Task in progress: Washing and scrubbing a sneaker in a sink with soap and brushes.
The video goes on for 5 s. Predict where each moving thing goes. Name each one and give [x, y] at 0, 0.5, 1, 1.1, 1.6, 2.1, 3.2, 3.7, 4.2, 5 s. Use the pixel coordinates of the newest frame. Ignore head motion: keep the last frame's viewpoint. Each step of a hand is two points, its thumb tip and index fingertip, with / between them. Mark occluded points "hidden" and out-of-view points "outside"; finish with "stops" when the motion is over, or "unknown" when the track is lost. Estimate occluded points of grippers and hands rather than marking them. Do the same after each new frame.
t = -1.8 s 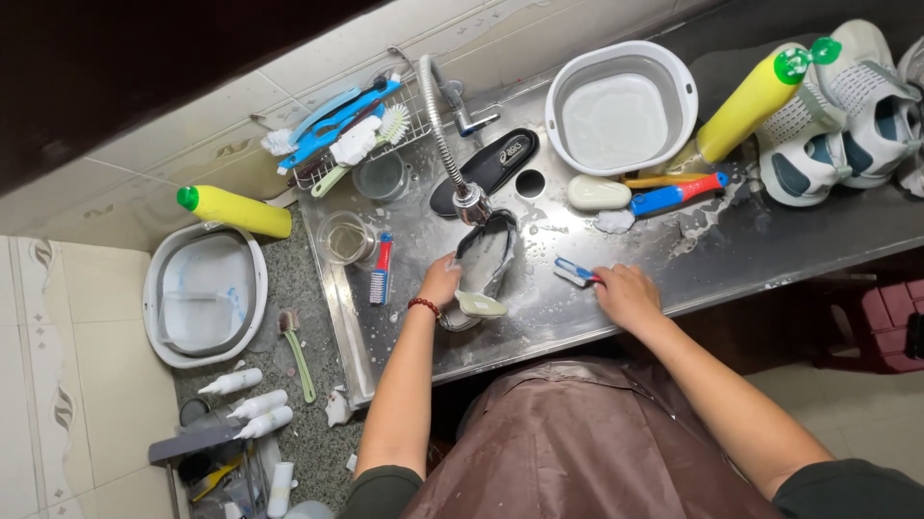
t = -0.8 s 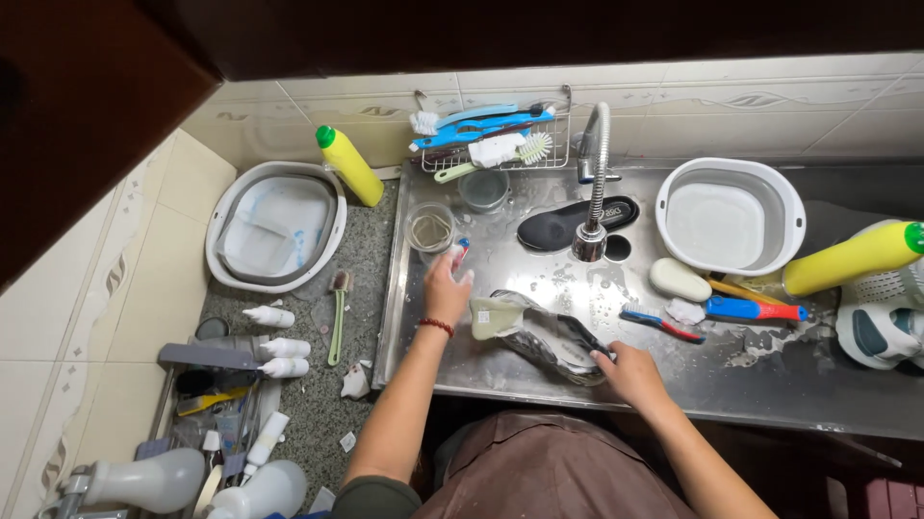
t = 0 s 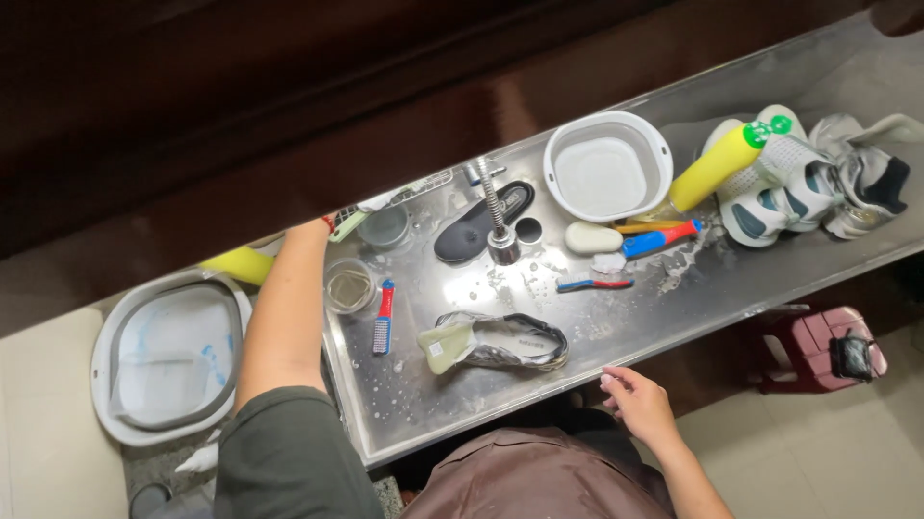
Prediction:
grey sneaker with pale green tongue: [494, 342] [494, 342] [494, 342] [494, 342] [494, 342] [495, 339] [475, 320] [476, 328] [467, 323] [477, 321]
light blue long-handled brush: [440, 254] [518, 320] [645, 186] [636, 184] [625, 181] [613, 210] [489, 322] [506, 346] [483, 321] [487, 327]
left hand: [347, 170]/[336, 151] [504, 323]/[506, 318] [531, 364]/[527, 346] [521, 395]/[514, 377] [499, 434]/[490, 422] [517, 350]/[458, 362] [478, 348]/[460, 330] [474, 349]/[457, 331] [480, 346]/[459, 329] [496, 340]/[460, 324]
right hand: [609, 380]/[606, 371] [605, 329]/[597, 294] [656, 204]/[655, 186] [649, 193]/[646, 183] [643, 187]/[636, 192] [629, 221]/[627, 207] [516, 346]/[503, 330] [524, 359]/[518, 346] [498, 340]/[507, 335] [505, 343]/[498, 333]

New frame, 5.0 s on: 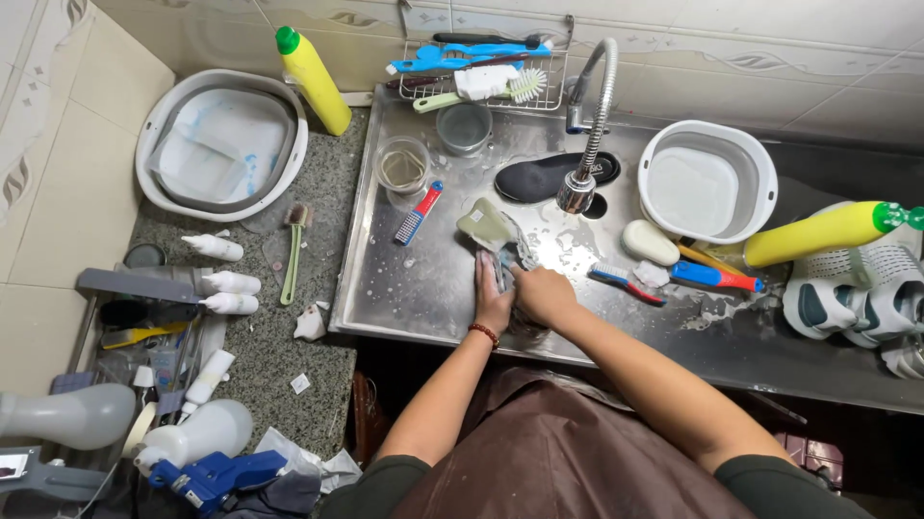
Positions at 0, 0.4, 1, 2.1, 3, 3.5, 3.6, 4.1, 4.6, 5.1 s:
grey sneaker with pale green tongue: [504, 257] [506, 276] [510, 298] [498, 316] [515, 316] [514, 321] [515, 322] [514, 322] [509, 299] [549, 301]
light blue long-handled brush: [513, 265] [514, 282] [525, 284] [510, 312] [558, 325] [524, 313] [559, 327] [537, 323] [579, 302] [615, 279]
left hand: [511, 283]/[485, 252] [479, 267]/[470, 250] [459, 245]/[483, 238] [486, 270]/[486, 272] [488, 275]/[482, 264] [492, 276]/[484, 271] [489, 276]/[482, 271] [490, 276]/[484, 273] [465, 273]/[459, 271] [510, 306]/[509, 294]
right hand: [523, 286]/[520, 276] [527, 303]/[520, 286] [551, 309]/[532, 292] [532, 333]/[517, 314] [574, 348]/[558, 328] [557, 340]/[545, 323] [583, 345]/[569, 326] [564, 342]/[546, 325] [596, 323]/[589, 308] [613, 303]/[615, 288]

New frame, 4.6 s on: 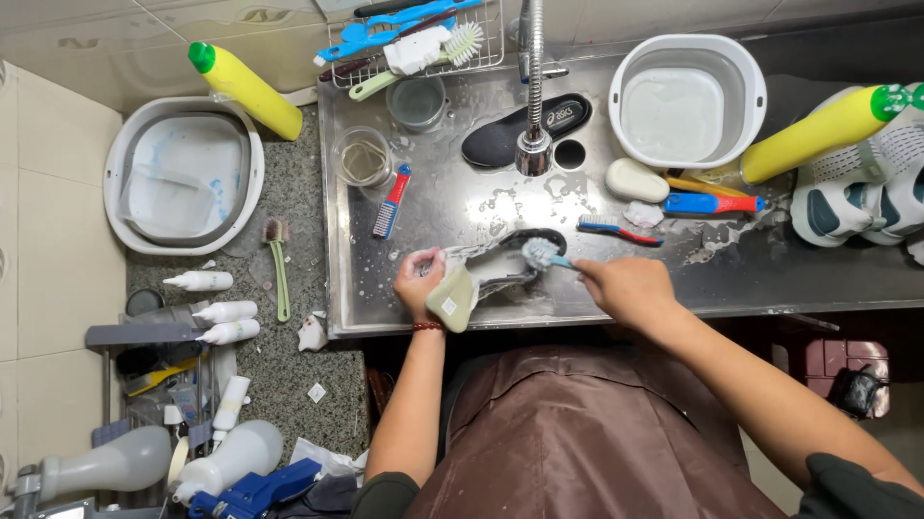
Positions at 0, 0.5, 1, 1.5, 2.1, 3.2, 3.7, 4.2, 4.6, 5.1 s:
grey sneaker with pale green tongue: [491, 271] [536, 261] [540, 248] [538, 251] [535, 255] [535, 264] stops
light blue long-handled brush: [559, 261] [593, 227] [595, 246] [538, 246] [539, 249] [525, 243] [533, 256] [529, 253] [517, 241] [532, 252]
left hand: [443, 254]/[436, 253] [498, 274]/[496, 261] [525, 226]/[516, 219] [515, 253]/[496, 242] [492, 213]/[502, 205] [497, 213]/[506, 206] [496, 215]/[506, 210] stops
right hand: [580, 280]/[572, 265] [595, 253]/[596, 236] [592, 283]/[597, 253] [554, 272]/[547, 255] [554, 265]/[540, 251] [544, 261]/[533, 252] [551, 264]/[537, 250] [546, 277]/[535, 263] [540, 272]/[524, 252] [553, 269]/[534, 254]

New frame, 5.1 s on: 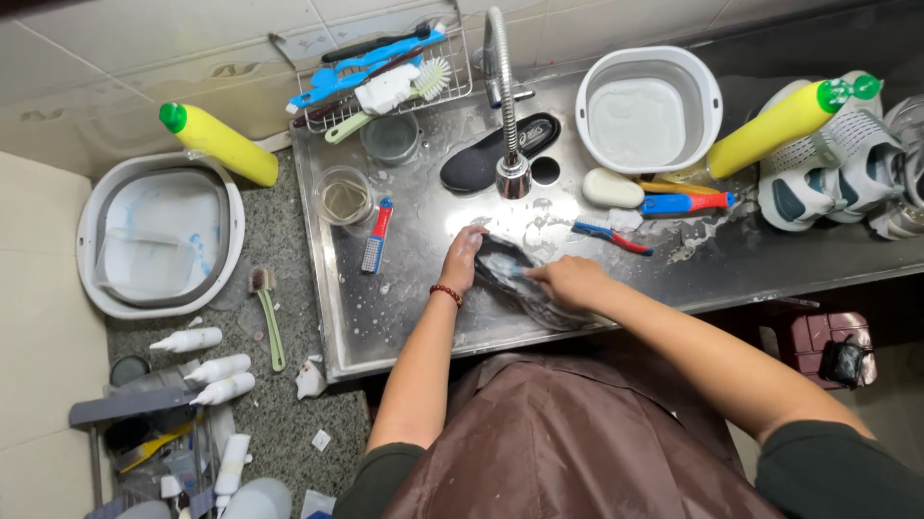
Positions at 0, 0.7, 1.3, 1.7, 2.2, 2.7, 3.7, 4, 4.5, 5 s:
grey sneaker with pale green tongue: [525, 284] [527, 285] [531, 284] [532, 287] [550, 269] [537, 239] [530, 236] [528, 234] [530, 239] [436, 273]
light blue long-handled brush: [521, 271] [532, 277] [533, 278] [536, 282] [581, 268] [555, 273] [532, 251] [538, 237] [539, 261] [485, 226]
left hand: [478, 237]/[486, 235] [478, 241]/[486, 237] [473, 252]/[480, 246] [477, 259]/[481, 251] [505, 285]/[484, 273] [520, 262]/[509, 247] [519, 270]/[508, 245] [521, 272]/[508, 245] [520, 262]/[507, 234] [421, 295]/[412, 280]
right hand: [543, 286]/[523, 273] [551, 286]/[532, 280] [547, 287]/[531, 285] [559, 287]/[539, 281] [604, 278]/[590, 271] [567, 298]/[561, 276] [537, 277]/[540, 262] [547, 255]/[548, 246] [556, 275]/[554, 271] [501, 243]/[491, 218]

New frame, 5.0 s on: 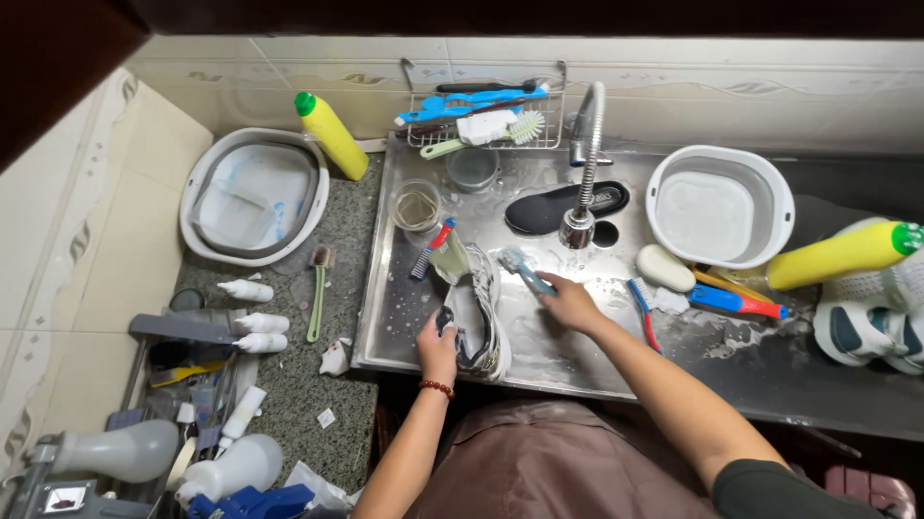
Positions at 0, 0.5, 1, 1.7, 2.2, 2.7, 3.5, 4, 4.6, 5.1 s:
grey sneaker with pale green tongue: [472, 307] [490, 300] [556, 290] [581, 291] [582, 316] [606, 320] [595, 304] [623, 297] [590, 288] [542, 288]
light blue long-handled brush: [530, 277] [510, 267] [492, 258] stops
left hand: [453, 324]/[448, 307] [474, 316]/[468, 298] [536, 288]/[531, 272] [566, 276]/[555, 234] [556, 261]/[561, 249] [576, 284]/[561, 252] [559, 264]/[557, 257] [570, 240]/[584, 242] [542, 244]/[552, 235] [521, 275]/[510, 267]
right hand: [540, 297]/[537, 271] [600, 155]/[607, 152] [586, 214]/[581, 203] [588, 296]/[585, 291] [596, 312]/[584, 306] [655, 326]/[653, 314] [641, 326]/[652, 308] [678, 334]/[690, 310] [638, 314]/[645, 297] [578, 273]/[572, 263]

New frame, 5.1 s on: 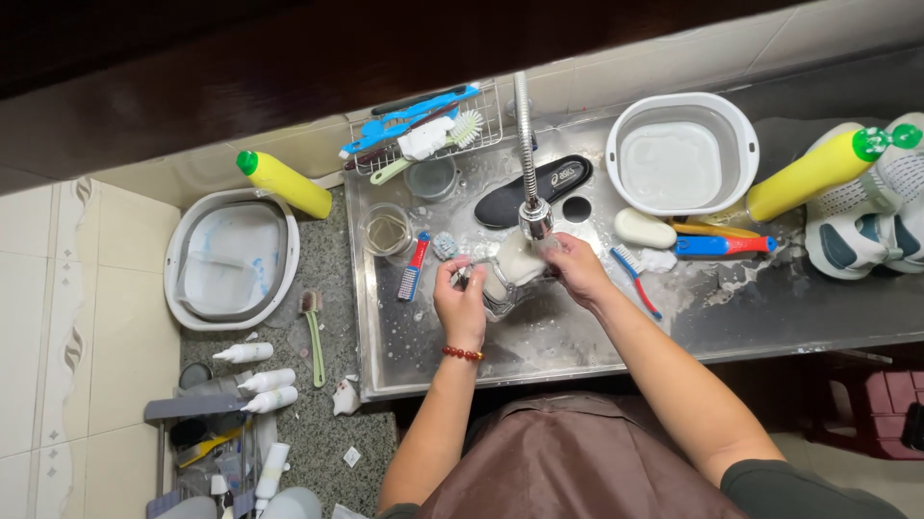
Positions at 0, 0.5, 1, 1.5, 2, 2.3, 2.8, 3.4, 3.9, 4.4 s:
grey sneaker with pale green tongue: [508, 274] [544, 293] [545, 279] [539, 265] [538, 279] [541, 283] [540, 289] [539, 296] [560, 270] [542, 280]
left hand: [481, 269]/[470, 263] [536, 297]/[516, 268] [524, 246]/[525, 234] [510, 220]/[520, 219] [519, 226]/[532, 225] [514, 230]/[533, 234] [518, 235]/[529, 227] [516, 235]/[528, 234] [544, 203]/[544, 208] [525, 220]/[538, 220]
right hand: [542, 248]/[534, 240] [546, 230]/[536, 232] [555, 250]/[548, 237] [539, 229]/[530, 225] [540, 227]/[527, 231] [543, 231]/[528, 234] [535, 238]/[529, 241] [539, 232]/[530, 240] [544, 235]/[550, 191] [522, 234]/[518, 197]

